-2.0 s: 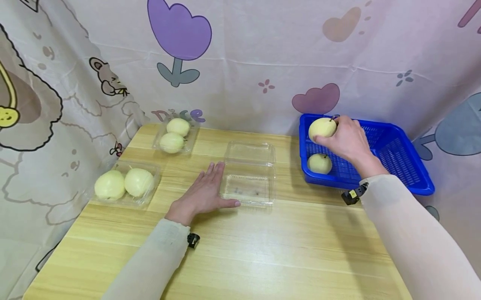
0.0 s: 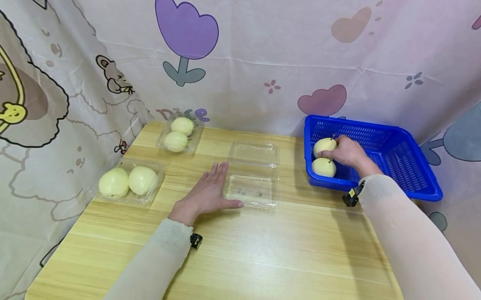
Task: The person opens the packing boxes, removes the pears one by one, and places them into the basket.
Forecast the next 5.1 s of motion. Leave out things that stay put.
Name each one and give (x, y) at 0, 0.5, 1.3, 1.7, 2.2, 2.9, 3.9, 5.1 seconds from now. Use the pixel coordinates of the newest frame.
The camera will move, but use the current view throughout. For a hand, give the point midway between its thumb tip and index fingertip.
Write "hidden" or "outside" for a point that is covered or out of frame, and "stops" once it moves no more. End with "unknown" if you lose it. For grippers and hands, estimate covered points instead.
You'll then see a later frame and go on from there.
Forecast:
empty open clear plastic clamshell box: (253, 174) (253, 174) (253, 174) (253, 174) (253, 174) (253, 174) (253, 174) (258, 183)
right hand: (324, 149) (322, 150) (321, 151) (321, 151) (321, 148) (333, 133) (280, 179) (275, 197)

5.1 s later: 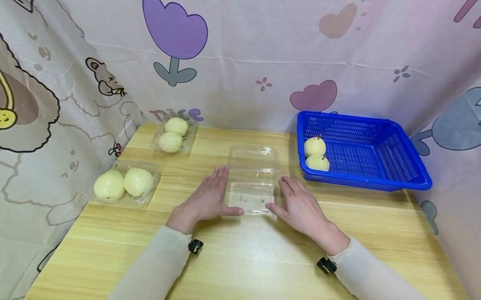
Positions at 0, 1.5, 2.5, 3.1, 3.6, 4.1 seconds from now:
empty open clear plastic clamshell box: (253, 180) (262, 192) (270, 205) (274, 211) (279, 212) (279, 212)
left hand: (230, 190) (242, 202) (241, 215) (244, 223) (249, 223) (229, 198)
right hand: (270, 193) (267, 200) (302, 173) (302, 174) (282, 204) (283, 217)

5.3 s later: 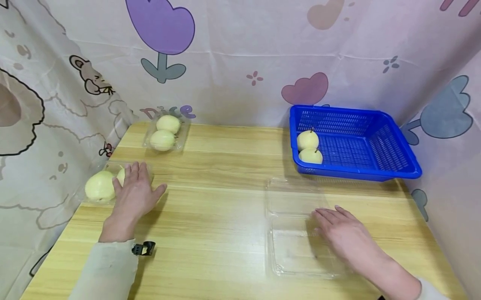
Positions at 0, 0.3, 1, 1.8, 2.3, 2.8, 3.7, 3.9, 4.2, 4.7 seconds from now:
empty open clear plastic clamshell box: (302, 226) (310, 229) (335, 229) (385, 230) (389, 230) (394, 230) (395, 234) stops
clear plastic box with two pears: (115, 183) (115, 183) (115, 183) (115, 183) (115, 183) (115, 183) (116, 184) (118, 184) (120, 184) (127, 183)
right hand: (310, 222) (322, 221) (350, 226) (400, 221) unknown

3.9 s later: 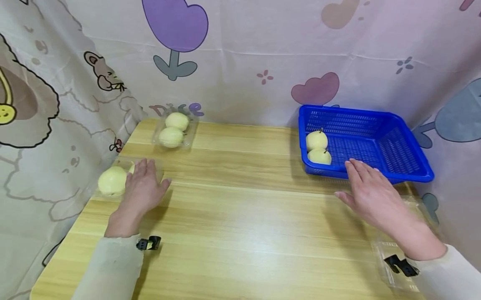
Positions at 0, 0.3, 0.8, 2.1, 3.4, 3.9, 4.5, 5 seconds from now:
clear plastic box with two pears: (129, 178) (130, 178) (138, 178) (191, 175) (207, 178) (230, 181) (245, 183) (246, 183)
left hand: (151, 169) (147, 169) (155, 173) (207, 172) (201, 171) (224, 177) (234, 184) (228, 189)
right hand: (339, 179) (326, 179) unknown

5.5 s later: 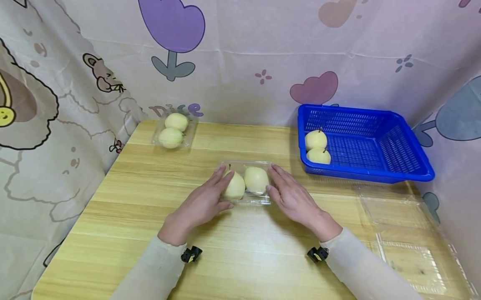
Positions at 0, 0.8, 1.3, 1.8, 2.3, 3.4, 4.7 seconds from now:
left hand: (227, 189) (222, 178) (212, 181) (217, 196) (221, 197) (254, 209) (252, 204)

